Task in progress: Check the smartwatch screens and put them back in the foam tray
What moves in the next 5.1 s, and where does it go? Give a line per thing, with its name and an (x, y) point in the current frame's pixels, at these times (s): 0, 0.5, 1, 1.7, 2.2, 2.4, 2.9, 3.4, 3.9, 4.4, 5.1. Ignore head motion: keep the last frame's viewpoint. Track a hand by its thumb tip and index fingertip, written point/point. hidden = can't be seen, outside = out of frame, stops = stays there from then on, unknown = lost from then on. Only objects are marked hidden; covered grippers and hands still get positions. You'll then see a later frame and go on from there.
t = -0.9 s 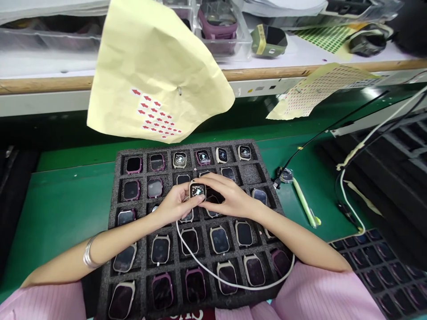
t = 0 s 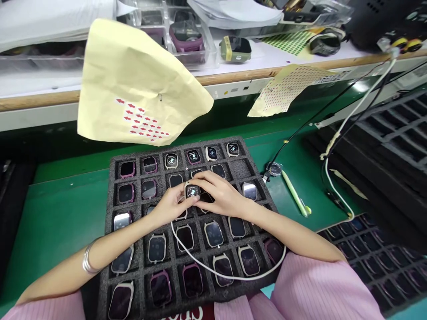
black charging dock with white cable: (187, 196) (192, 192) (194, 192) (183, 194) (183, 192) (182, 193) (183, 198) (184, 198) (185, 197) (191, 191) (179, 205)
beige smartwatch: (192, 192) (202, 187) (240, 169) stops
beige smartwatch: (218, 172) (218, 172) (218, 172) (191, 186) (192, 187) (191, 186) (189, 191) (190, 192) (190, 192) (210, 174) (218, 173)
left hand: (200, 197)/(199, 192) (203, 202)/(201, 190) (203, 202)/(203, 190) (201, 200)/(197, 189) (200, 194)/(197, 188) (198, 192)/(195, 188) (197, 195)/(192, 191) (197, 196)/(195, 191) (198, 195)/(196, 190) (202, 200)/(198, 192) (189, 215)/(189, 206)
right hand: (194, 200)/(188, 185) (207, 195)/(202, 175) (232, 177)/(223, 162) (193, 195)/(185, 180) (194, 193)/(186, 179) (193, 194)/(184, 180) (190, 198)/(184, 184) (191, 200)/(185, 185) (191, 200)/(185, 185) (209, 185)/(206, 167) (200, 187)/(197, 174)

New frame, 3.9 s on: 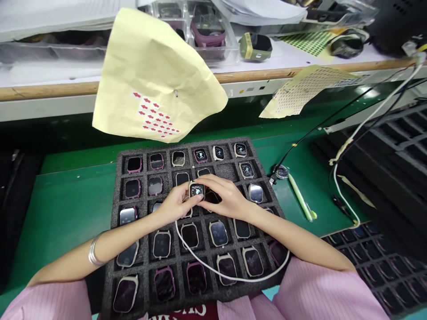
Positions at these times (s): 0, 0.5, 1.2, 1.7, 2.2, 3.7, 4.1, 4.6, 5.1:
black charging dock with white cable: (192, 196) (199, 191) (187, 203) (187, 209) (183, 203) (180, 204) (180, 203) (171, 193) (163, 194)
beige smartwatch: (197, 191) (218, 174) (224, 173) (228, 172) stops
beige smartwatch: (204, 172) (204, 172) (209, 179) (192, 206) (187, 198) (183, 199) (184, 199) (204, 176) (202, 176)
left hand: (206, 195)/(203, 190) (210, 200)/(205, 191) (197, 214)/(195, 205) (197, 215)/(191, 212) (195, 206)/(189, 204) (191, 204)/(192, 199) (192, 205)/(191, 201) (178, 201)/(179, 201) (169, 207)/(175, 196)
right hand: (199, 199)/(194, 184) (218, 185)/(215, 167) (207, 187)/(204, 173) (193, 215)/(189, 199) (187, 208)/(181, 193) (184, 211)/(179, 187) (184, 209)/(180, 190) (204, 181)/(201, 166) (180, 184)/(180, 171)

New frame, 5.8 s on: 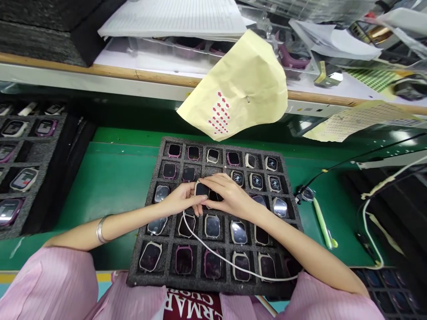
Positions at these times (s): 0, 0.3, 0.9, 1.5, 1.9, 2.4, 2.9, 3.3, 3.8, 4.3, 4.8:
black charging dock with white cable: (197, 194) (196, 196) (197, 199) (198, 198) (200, 193) (186, 188) (185, 187) (181, 193) (182, 198) stops
beige smartwatch: (202, 189) (200, 193) (201, 196) (201, 195) (211, 188) (213, 181) (214, 175) stops
purple smartwatch: (189, 174) (189, 174) (189, 174) (189, 174) (189, 174) (195, 172) (196, 180) (185, 188) (186, 193) stops
left hand: (210, 197)/(204, 196) (207, 199)/(203, 197) (209, 202)/(204, 199) (209, 202)/(205, 196) (207, 204)/(209, 194) (192, 199)/(193, 190) (194, 203)/(192, 192) (193, 195)/(193, 191) stops
right hand: (202, 200)/(197, 182) (201, 201)/(198, 183) (201, 203)/(200, 184) (201, 205)/(199, 184) (210, 194)/(209, 176) (192, 179)/(192, 170) (193, 186)/(191, 173) (185, 200)/(180, 183) (186, 204)/(183, 184) stops

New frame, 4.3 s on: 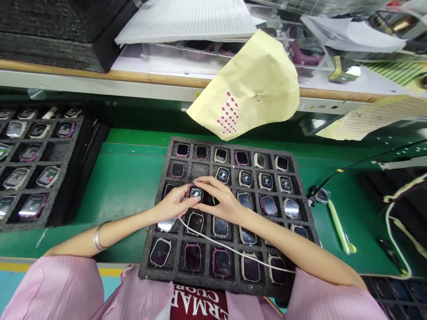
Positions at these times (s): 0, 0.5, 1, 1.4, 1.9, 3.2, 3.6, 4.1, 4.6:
black charging dock with white cable: (191, 197) (192, 197) (191, 189) (180, 192) (176, 192) (171, 196) (172, 199) stops
purple smartwatch: (195, 193) (196, 193) (201, 187) (200, 172) hidden (185, 172) stops
purple smartwatch: (177, 169) (177, 169) (177, 169) (177, 169) (176, 168) (170, 192) (171, 196) stops
left hand: (202, 197)/(199, 196) (202, 196)/(200, 194) (203, 202)/(200, 189) (188, 200)/(184, 200) (184, 204)/(183, 199) (179, 196)/(178, 194) (180, 199)/(181, 198) (181, 199)/(179, 198) (181, 201)/(183, 195)
right hand: (195, 204)/(192, 184) (195, 203)/(193, 184) (200, 193)/(200, 175) (188, 176)/(186, 164) (178, 176)/(175, 165) (178, 198)/(168, 184) (177, 202)/(170, 187) stops

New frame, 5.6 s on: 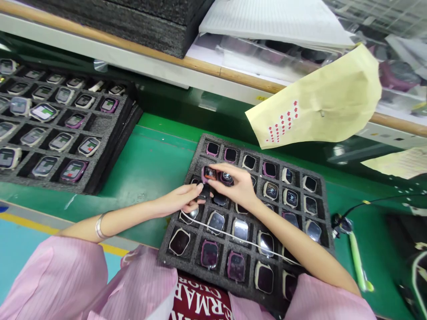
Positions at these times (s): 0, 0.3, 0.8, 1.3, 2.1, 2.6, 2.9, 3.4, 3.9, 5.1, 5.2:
black charging dock with white cable: (204, 191) (205, 206) (201, 211) (199, 208) (199, 209) (207, 201) (207, 200) (215, 206) (210, 200) (219, 205) (219, 205)
purple smartwatch: (209, 173) (209, 168) (211, 163) stops
purple smartwatch: (195, 182) (195, 182) (203, 183) (200, 203) (202, 204) (209, 196) (210, 194) (207, 182) stops
black smartwatch: (220, 199) (220, 199) (220, 199) (220, 199) (220, 199) hidden hidden hidden (224, 189) (222, 201) (222, 202)
gray foam tray of smartwatches: (252, 220) (252, 220) (252, 220) (252, 220) (255, 219) (258, 213) stops
left hand: (207, 187)/(208, 200) (213, 204)/(213, 216) (205, 202)/(210, 217) (206, 203)/(211, 207) (209, 206)/(210, 206) (218, 201)/(217, 199) (213, 194)/(216, 197) (216, 201)/(217, 200) (218, 212)/(220, 195) (231, 213)/(231, 204) (231, 214)/(232, 205)
right hand: (209, 179)/(208, 166) (206, 178)/(204, 172) (203, 189)/(205, 176) (200, 215)/(199, 197) (216, 272)/(204, 260) (208, 215)/(208, 193) (208, 202)/(206, 183) (212, 191)/(206, 185) (226, 196)/(226, 185) (223, 211)/(219, 195) (223, 213)/(219, 195)

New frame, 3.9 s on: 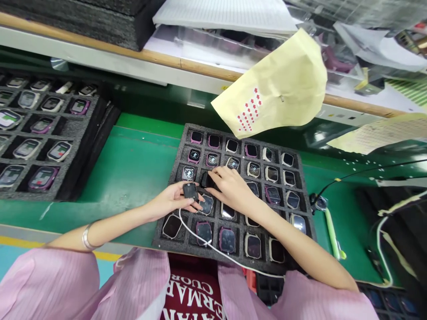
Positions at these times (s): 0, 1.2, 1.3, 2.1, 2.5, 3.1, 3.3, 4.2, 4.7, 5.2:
black charging dock with white cable: (190, 191) (199, 195) (199, 195) (202, 207) (199, 200) (205, 196) (216, 199) (219, 209) stops
black smartwatch: (207, 180) (203, 191) (203, 191) (202, 200) (202, 196) (211, 182) stops
beige smartwatch: (229, 184) (229, 184) (229, 184) (229, 184) (229, 184) (231, 186) (230, 184) (223, 205) (223, 207) (224, 208)
left hand: (197, 201)/(200, 186) (210, 201)/(212, 193) (210, 202)/(212, 194) (204, 213)/(215, 204) (208, 204)/(210, 194) (207, 191)/(215, 196) (214, 181)/(227, 199) (230, 208)/(228, 208) (228, 211)/(226, 208) (229, 211)/(230, 209)
right hand: (208, 186)/(208, 176) (204, 200)/(199, 185) (204, 202)/(198, 185) (210, 205)/(202, 193) (201, 205)/(199, 189) (228, 192)/(222, 179) (232, 194)/(225, 178) (221, 215)/(216, 195) (220, 216)/(215, 195) (224, 219)/(216, 197)

